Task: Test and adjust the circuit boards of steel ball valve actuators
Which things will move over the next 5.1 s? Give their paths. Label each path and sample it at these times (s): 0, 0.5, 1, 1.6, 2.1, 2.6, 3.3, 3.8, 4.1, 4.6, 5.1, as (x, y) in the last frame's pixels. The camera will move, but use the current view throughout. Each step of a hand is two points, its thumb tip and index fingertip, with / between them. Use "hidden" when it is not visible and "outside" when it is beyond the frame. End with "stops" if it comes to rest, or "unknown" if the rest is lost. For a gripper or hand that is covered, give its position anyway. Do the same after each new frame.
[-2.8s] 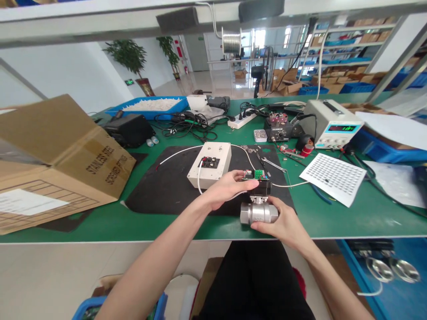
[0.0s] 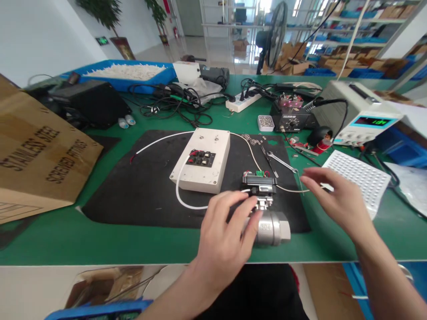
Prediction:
steel ball valve with black actuator: (263, 210) (263, 210) (262, 208) (262, 209) (262, 208) (263, 206) (261, 212) (264, 213) (264, 216) (267, 231) (267, 217)
silver open-end wrench: (283, 163) (282, 161) (321, 172) (287, 200) (291, 201) (286, 204) (303, 210) (331, 230) (316, 214) (238, 199) (262, 210)
left hand: (257, 217)/(261, 200) (282, 247)/(274, 210) (270, 242)/(274, 211) (270, 241)/(275, 211) (273, 240)/(272, 209) (278, 244)/(270, 210) (275, 245)/(259, 214) (254, 207)/(254, 214) (256, 220)/(256, 213) (282, 251)/(259, 215) (272, 245)/(264, 213)
right hand: (301, 183)/(301, 175) (290, 169)/(293, 168) (329, 175)/(328, 170) (287, 204)/(289, 201) (321, 213)/(313, 218) (284, 208)/(297, 215) (306, 219)/(299, 213) (336, 244)/(338, 228) (311, 224)/(314, 216) (232, 206)/(245, 211) (261, 215)/(259, 212)

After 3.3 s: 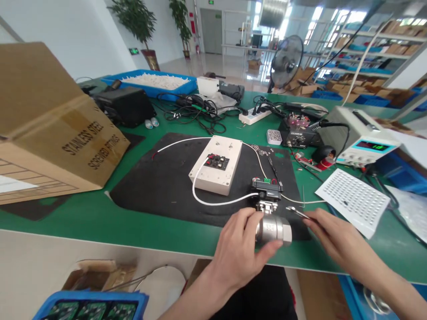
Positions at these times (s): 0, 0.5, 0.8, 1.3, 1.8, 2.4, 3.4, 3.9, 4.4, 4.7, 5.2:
steel ball valve with black actuator: (268, 212) (270, 214) (270, 216) (272, 229) (272, 218) (272, 217) (271, 215) (271, 211) stops
silver open-end wrench: (306, 217) (330, 234) (318, 217) (250, 199) (270, 210) (267, 201) (268, 199) (315, 196) (302, 205) (297, 209) (290, 208)
left hand: (279, 242)/(266, 214) (261, 208)/(261, 214) (264, 218)/(263, 212) (285, 248)/(267, 214) (275, 245)/(271, 214) (272, 245)/(270, 216) (276, 242)/(266, 216) (276, 244)/(268, 220) (275, 244)/(269, 221) (275, 243)/(268, 219) (282, 245)/(267, 215)
right hand: (307, 224)/(302, 220) (332, 242)/(336, 232) (312, 219)/(314, 215) (247, 201)/(257, 206) (270, 210)/(268, 209) (265, 202)/(261, 193) (269, 205)/(265, 206) (311, 200)/(319, 196) (305, 209)/(307, 203) (312, 215)/(314, 217) (294, 212)/(305, 222)

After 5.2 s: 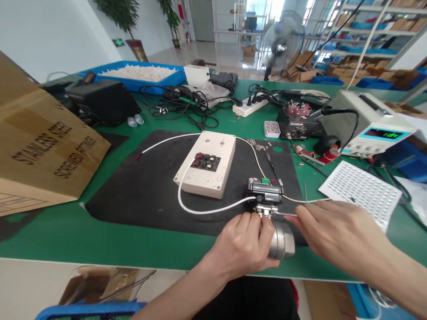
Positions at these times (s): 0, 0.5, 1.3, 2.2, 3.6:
steel ball valve with black actuator: (269, 216) (269, 215) (285, 236) (322, 241) (256, 223)
silver open-end wrench: (292, 216) (294, 217) (330, 237) hidden (325, 232)
left hand: (284, 258)/(266, 222) (281, 254)/(266, 224) (315, 291)/(277, 240) (229, 250)/(233, 226) (221, 190)/(229, 181)
right hand: (297, 219)/(311, 232) (292, 219)/(309, 229) (329, 246)/(329, 228) (345, 290)/(321, 237) (256, 262)/(257, 223)

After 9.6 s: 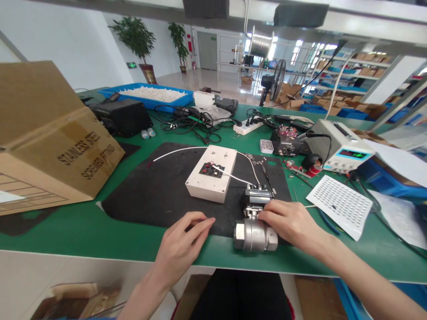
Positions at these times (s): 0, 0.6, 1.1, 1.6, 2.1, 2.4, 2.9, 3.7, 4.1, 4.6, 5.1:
left hand: (206, 228)/(215, 220) (206, 229)/(215, 220) (203, 225)/(210, 216) (201, 224)/(208, 216) (200, 226)/(207, 217) (250, 273)/(267, 264) (242, 225)/(248, 224) (252, 220)/(253, 221) (248, 225)/(254, 222) stops
right hand: (268, 218)/(261, 220) (274, 220)/(263, 216) (263, 161)/(262, 160) (262, 164)/(261, 164) (272, 179)/(271, 177) (261, 273)/(257, 272) (270, 228)/(270, 224) (261, 220)/(265, 221) (260, 219)/(264, 222) (261, 217)/(264, 220) (261, 217)/(260, 221)

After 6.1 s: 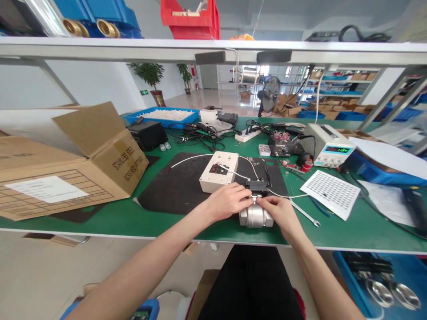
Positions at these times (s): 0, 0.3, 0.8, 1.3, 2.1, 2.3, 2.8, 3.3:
left hand: (248, 202)/(252, 201) (248, 201)/(253, 200) (247, 201)/(252, 201) (245, 205)/(245, 195) (246, 209)/(245, 196) (245, 209)/(245, 198) stops

